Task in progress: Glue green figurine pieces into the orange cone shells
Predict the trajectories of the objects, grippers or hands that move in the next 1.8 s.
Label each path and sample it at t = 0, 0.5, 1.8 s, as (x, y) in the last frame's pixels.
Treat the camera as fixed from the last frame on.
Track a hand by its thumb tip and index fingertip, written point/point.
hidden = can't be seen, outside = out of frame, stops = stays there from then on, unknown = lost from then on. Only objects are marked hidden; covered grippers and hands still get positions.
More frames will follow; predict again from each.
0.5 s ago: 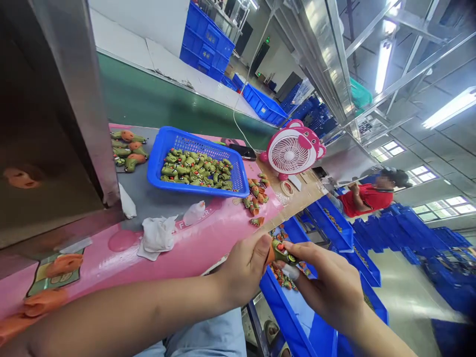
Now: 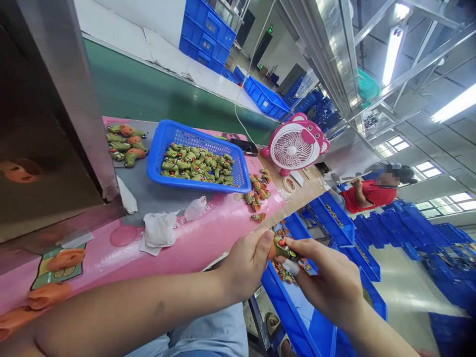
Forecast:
green figurine piece: (284, 250) (302, 231) (295, 240)
orange cone shell: (271, 250) (290, 224) (285, 235)
left hand: (271, 232)/(269, 260) (291, 228)/(289, 221) (292, 224)/(279, 235)
right hand: (288, 263)/(285, 248) (302, 230)/(305, 238) (301, 245)/(293, 258)

